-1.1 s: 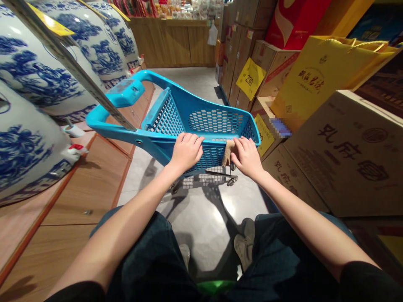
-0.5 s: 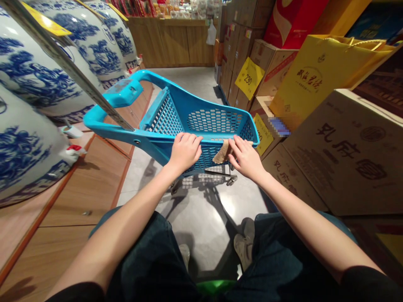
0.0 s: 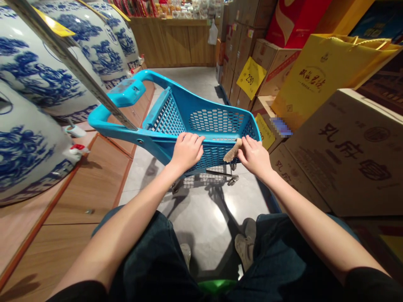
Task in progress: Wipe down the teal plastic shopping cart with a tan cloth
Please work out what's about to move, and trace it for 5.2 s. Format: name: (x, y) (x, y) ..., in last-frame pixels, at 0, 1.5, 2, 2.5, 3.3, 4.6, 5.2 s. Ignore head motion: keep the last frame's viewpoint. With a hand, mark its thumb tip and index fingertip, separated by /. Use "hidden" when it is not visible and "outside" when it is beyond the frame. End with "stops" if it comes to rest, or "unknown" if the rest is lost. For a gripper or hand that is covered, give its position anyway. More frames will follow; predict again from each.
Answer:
tan cloth: (233, 151) (220, 152) (220, 150) (224, 149) (224, 146) (195, 142) (186, 140)
left hand: (201, 145)/(203, 139) (201, 145)/(203, 139) (201, 145)/(204, 136) (217, 158)/(222, 144) (216, 156)/(220, 142) (188, 132)/(187, 135) (176, 130)/(174, 132)
right hand: (237, 151)/(239, 140) (230, 160)/(225, 142) (231, 157)/(226, 140) (232, 156)/(229, 137) (235, 157)/(234, 135) (233, 158)/(230, 138) (234, 159)/(231, 137)

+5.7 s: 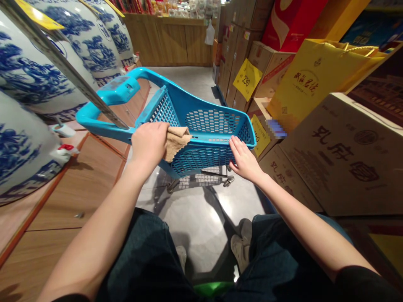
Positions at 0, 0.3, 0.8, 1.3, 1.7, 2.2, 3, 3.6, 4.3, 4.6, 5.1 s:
tan cloth: (176, 141) (194, 145) (200, 145) (216, 151) (214, 150) (224, 147) (234, 147) (223, 148) (229, 145) (227, 147) (226, 144)
left hand: (165, 134)/(171, 131) (181, 143)/(190, 137) (190, 147)/(196, 137) (210, 157)/(215, 142) (201, 151)/(203, 138) (202, 153)/(206, 138) (201, 153)/(205, 138) (202, 152)/(204, 137) stops
right hand: (230, 160)/(228, 138) (231, 160)/(228, 138) (229, 160)/(227, 139) (219, 163)/(215, 141) (222, 162)/(218, 142) (226, 155)/(223, 142) (233, 152)/(232, 138) (227, 159)/(223, 143) (234, 151)/(230, 138) (234, 150)/(229, 141) (230, 151)/(226, 150)

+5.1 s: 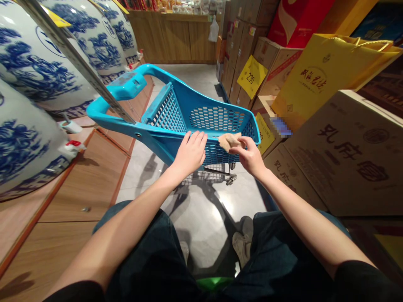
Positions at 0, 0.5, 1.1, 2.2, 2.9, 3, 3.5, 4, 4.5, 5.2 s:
tan cloth: (229, 142) (236, 141) (227, 144) (220, 147) (241, 135) (237, 142) (233, 142) (231, 146) (237, 142) (244, 142)
right hand: (234, 149)/(229, 148) (242, 148)/(237, 148) (232, 151)/(231, 136) (226, 156)/(224, 140) (248, 139)/(241, 130) (235, 146)/(234, 135) (239, 148)/(235, 136) (243, 145)/(234, 138) (230, 155)/(223, 140) (249, 143)/(242, 138)

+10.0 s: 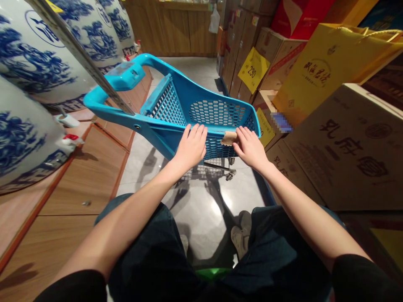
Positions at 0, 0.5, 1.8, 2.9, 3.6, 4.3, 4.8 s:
tan cloth: (229, 138) (228, 138) (224, 139) (226, 139) (231, 139) (242, 134) (242, 136)
right hand: (233, 144)/(234, 130) (232, 145)/(233, 129) (227, 149)/(229, 131) (229, 146)/(233, 129) (245, 133)/(236, 132) (239, 136)/(236, 135) (242, 136)/(236, 132)

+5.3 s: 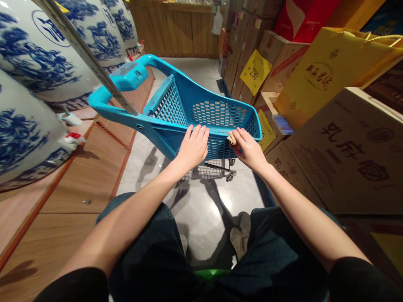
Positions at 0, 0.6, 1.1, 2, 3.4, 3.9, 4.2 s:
tan cloth: (232, 139) (230, 138) (231, 138) (236, 129) (219, 122) (225, 124) (208, 125)
teal plastic shopping cart: (187, 115) (187, 115) (186, 115) (194, 113) (185, 104) stops
left hand: (207, 146)/(208, 129) (206, 146)/(208, 129) (207, 146)/(208, 128) (212, 140)/(216, 124) (192, 122)/(199, 112) (190, 119)/(194, 115) (190, 119)/(194, 117)
right hand: (237, 145)/(231, 131) (238, 143)/(226, 135) (237, 142)/(228, 134) (240, 130)/(233, 132) (224, 128)/(215, 118) (230, 126)/(221, 124) (216, 128)/(205, 119)

